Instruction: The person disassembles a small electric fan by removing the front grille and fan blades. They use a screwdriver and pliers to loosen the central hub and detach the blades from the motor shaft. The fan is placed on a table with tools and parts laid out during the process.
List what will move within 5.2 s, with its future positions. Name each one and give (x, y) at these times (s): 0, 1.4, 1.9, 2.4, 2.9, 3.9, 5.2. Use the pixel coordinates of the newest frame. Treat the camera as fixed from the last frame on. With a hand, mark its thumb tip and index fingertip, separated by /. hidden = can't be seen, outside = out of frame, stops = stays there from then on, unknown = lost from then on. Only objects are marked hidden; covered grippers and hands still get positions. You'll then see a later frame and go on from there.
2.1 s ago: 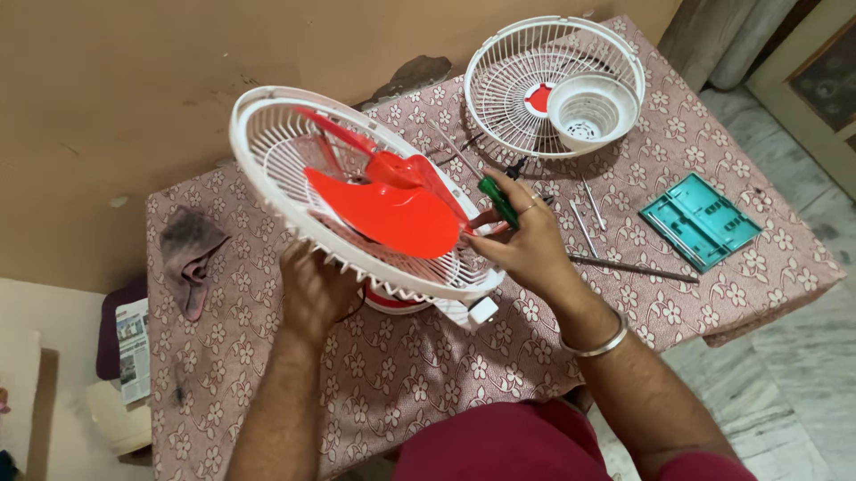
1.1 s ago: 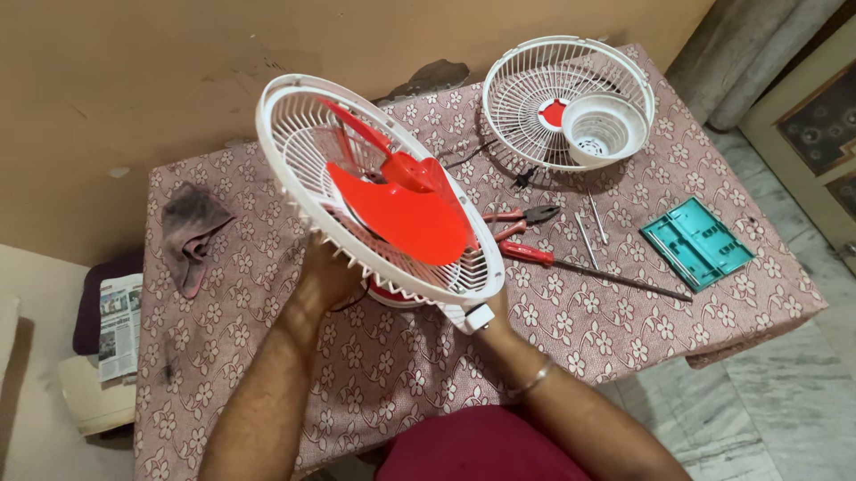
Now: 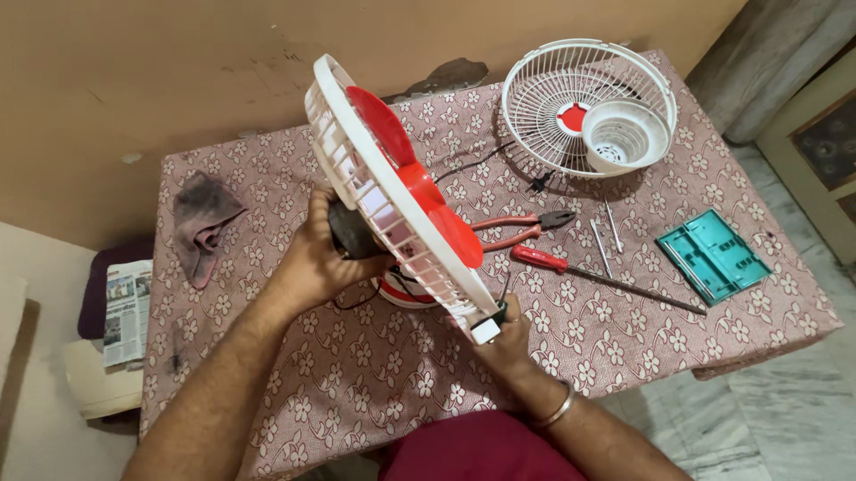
white table fan with red blades: (397, 211) (375, 209) (385, 206) (384, 203) (375, 210) (372, 215) (371, 206)
green screwdriver handle: (500, 309) (470, 240) (474, 179) (544, 295) (523, 252) (518, 262) (508, 248)
metal screwdriver shaft: (506, 285) (415, 241) (431, 125) (474, 251) (474, 228) (467, 234) (468, 220)
left hand: (393, 259)/(345, 184) (372, 278)/(373, 255) (382, 268)/(378, 234) (394, 262)/(382, 234) (390, 273)/(375, 248) stops
right hand: (450, 319)/(484, 300) (442, 270)/(453, 220) (434, 245)/(473, 189) (533, 307)/(535, 274) (519, 267)/(523, 239) (524, 276)/(512, 256) (504, 249)/(507, 253)

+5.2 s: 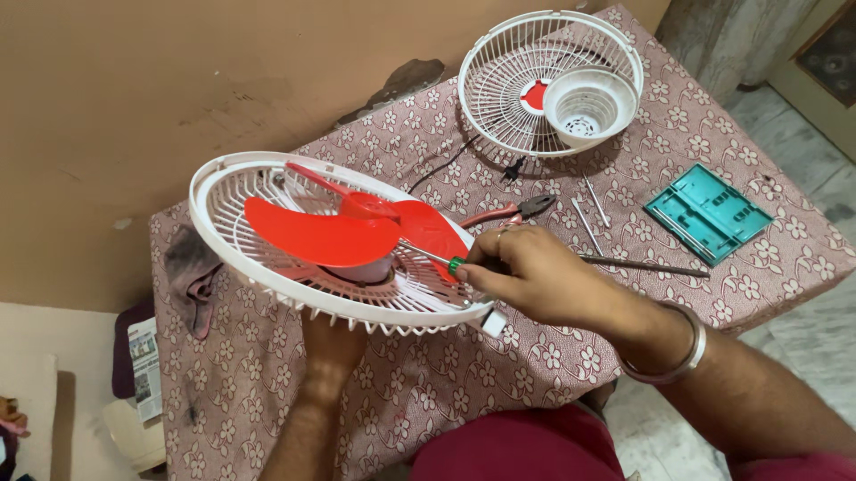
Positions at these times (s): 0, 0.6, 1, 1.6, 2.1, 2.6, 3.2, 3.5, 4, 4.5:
white table fan with red blades: (341, 244) (337, 241) (324, 263) (341, 275) (337, 261) (330, 261) (337, 264) (331, 261) (302, 246) (305, 243)
green screwdriver handle: (471, 271) (469, 253) (460, 277) (454, 280) (449, 265) (446, 266) (476, 248) (485, 217) (439, 172) (449, 215)
metal screwdriver shaft: (424, 251) (419, 241) (407, 263) (408, 268) (400, 253) (401, 255) (425, 220) (469, 166) (407, 119) (389, 218)
left hand: (377, 304)/(355, 281) (377, 294)/(338, 261) (378, 334)/(339, 274) (352, 390)/(361, 243) (329, 353)/(317, 212) (339, 359)/(316, 231) (353, 352)/(303, 243) (325, 319)/(261, 310) (308, 290)/(242, 303) (316, 290)/(258, 286)
right hand: (465, 275)/(473, 275) (463, 266)/(474, 255) (451, 284)/(460, 277) (453, 285)/(465, 280) (444, 270)/(454, 262) (439, 269)/(451, 264) (472, 251)/(464, 241) (491, 221)/(473, 225) (445, 173)/(435, 176) (436, 222)/(452, 220)

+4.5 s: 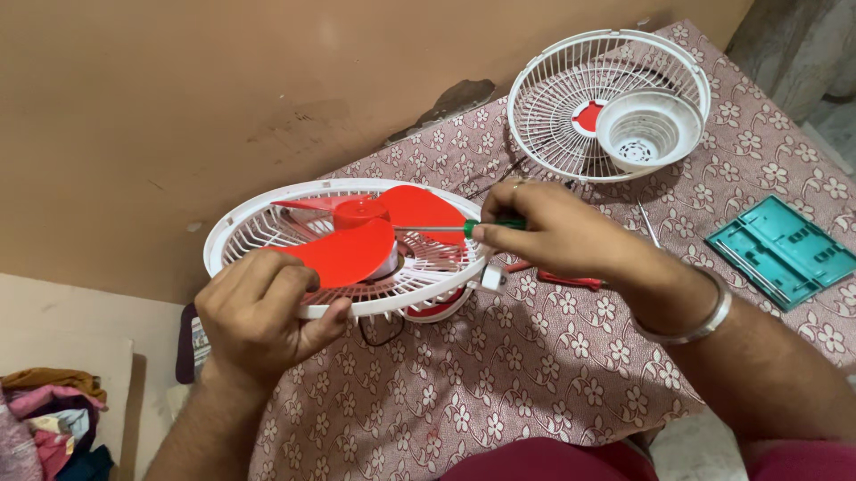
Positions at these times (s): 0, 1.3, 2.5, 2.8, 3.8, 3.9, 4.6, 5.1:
green screwdriver handle: (488, 228) (449, 231) (451, 232) (451, 232) (452, 231) (453, 231) (455, 229) (617, 284)
metal screwdriver shaft: (429, 228) (410, 236) (419, 231) (419, 230) (417, 231) (418, 230) (417, 228) (589, 228)
left hand: (355, 293)/(305, 286) (355, 301)/(325, 283) (349, 298)/(334, 288) (348, 299)/(332, 288) (354, 318)/(333, 289) (353, 317)/(329, 290) (350, 313)/(329, 286) (342, 299)/(321, 280)
right hand: (475, 234)/(492, 233) (438, 245)/(459, 226) (452, 228)/(474, 228) (453, 228)/(473, 230) (450, 240)/(463, 225) (451, 240)/(458, 223) (450, 238)/(463, 222) (613, 262)/(602, 257)

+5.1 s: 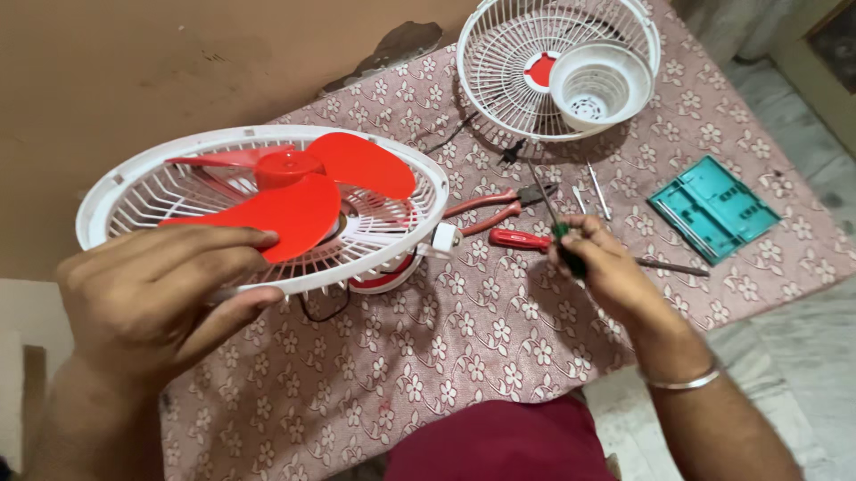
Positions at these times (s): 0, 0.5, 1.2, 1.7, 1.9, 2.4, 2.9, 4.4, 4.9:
white table fan with red blades: (274, 214) (266, 212) (268, 215) (265, 229) stops
green screwdriver handle: (568, 250) (606, 276) (600, 278) (611, 287) (607, 282) (490, 323) (506, 350) (451, 325) (445, 330)
metal screwdriver shaft: (543, 194) (604, 211) (614, 220) (600, 218) (606, 212) (546, 278) hidden (615, 203) (615, 203)
metal screwdriver shaft: (580, 202) (580, 202) (580, 202) (580, 202) (580, 202) (580, 202) (580, 202) hidden (487, 312)
left hand: (285, 282)/(256, 259) (280, 282)/(248, 250) (284, 287)/(249, 249) (296, 333)/(218, 265) (298, 347)/(220, 264) (499, 344)/(477, 302) (504, 361)/(490, 375) (452, 339)/(459, 341) (448, 342)/(454, 332)
right hand: (565, 228)/(554, 223) (602, 247)/(590, 247) (609, 244)/(595, 241) (605, 242)/(590, 240) (606, 239)/(591, 234) (532, 289)/(526, 287) (642, 186)/(631, 190) (524, 283)/(517, 279) (519, 312)/(506, 303)

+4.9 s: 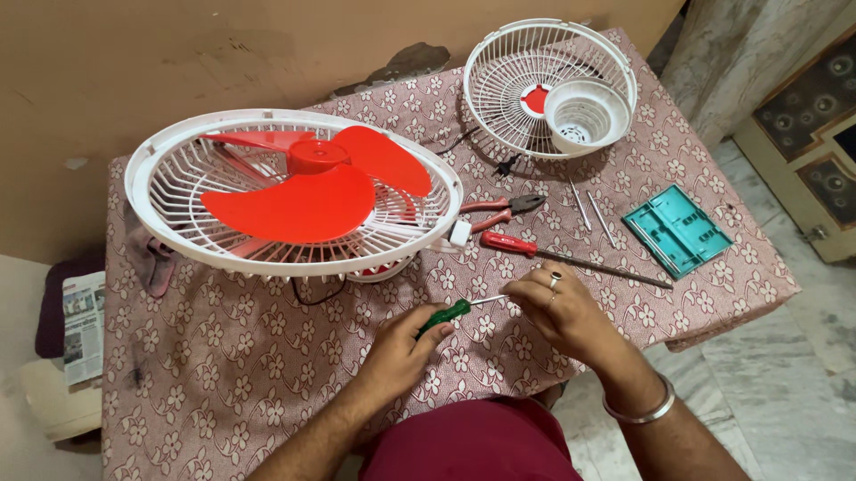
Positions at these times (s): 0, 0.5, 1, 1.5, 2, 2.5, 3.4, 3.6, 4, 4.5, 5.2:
green screwdriver handle: (444, 317) (437, 316) (439, 318) (454, 327) (476, 322) (542, 232) (424, 195) (425, 197) (442, 189) (422, 193) (538, 205)
metal screwdriver shaft: (490, 299) (501, 296) (513, 292) (509, 306) (535, 279) (495, 197) (380, 184) (380, 187) (386, 188) (380, 189) (485, 175)
left hand: (446, 328)/(451, 320) (436, 330)/(441, 311) (442, 331)/(447, 314) (445, 331)/(454, 342) (491, 347)/(478, 309) (319, 328)/(273, 250) (270, 272)/(204, 242) stops
right hand: (517, 303)/(507, 292) (526, 286)/(520, 280) (511, 295)/(504, 290) (498, 312)/(487, 309) (489, 319)/(473, 311) (547, 251)/(542, 211) (425, 201)/(427, 191) (425, 206)/(423, 192) (445, 203)/(437, 183) (441, 203)/(439, 188) (542, 219)/(535, 198)

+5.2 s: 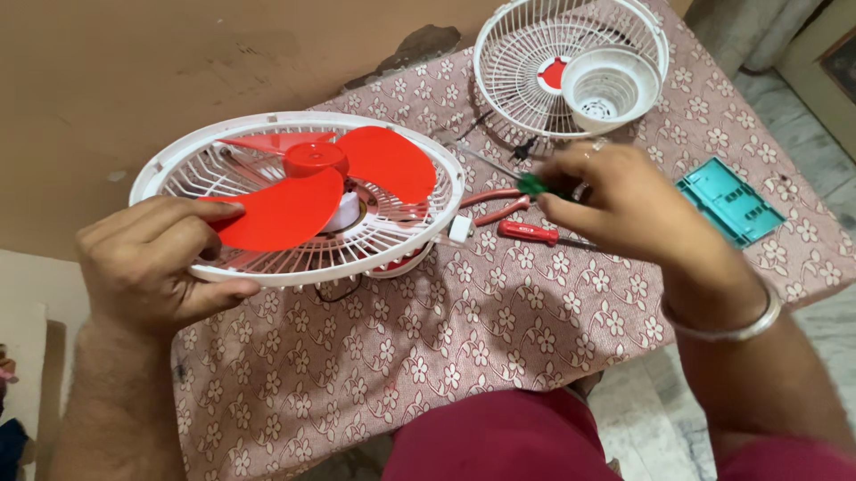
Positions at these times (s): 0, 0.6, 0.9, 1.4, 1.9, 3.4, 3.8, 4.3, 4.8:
green screwdriver handle: (544, 188) (621, 231) stops
metal screwdriver shaft: (486, 160) (578, 198) stops
long red-handled screwdriver: (562, 240) (607, 259) (618, 252) (668, 265) (542, 248) (481, 233) stops
left hand: (265, 280)/(204, 254) (266, 277)/(203, 254) (263, 279)/(206, 255) (249, 277)/(190, 254) (255, 283)/(199, 257) (263, 279)/(203, 252) (262, 277)/(205, 252) (287, 286)/(206, 253) (281, 278)/(200, 258)
right hand: (547, 204)/(540, 182) (543, 247)/(543, 225) (570, 235)/(566, 220) (747, 277)/(757, 282) (607, 247)/(603, 256) (557, 269)/(557, 242) (553, 275)/(548, 238) (561, 254)/(532, 267) (545, 260)/(533, 249)

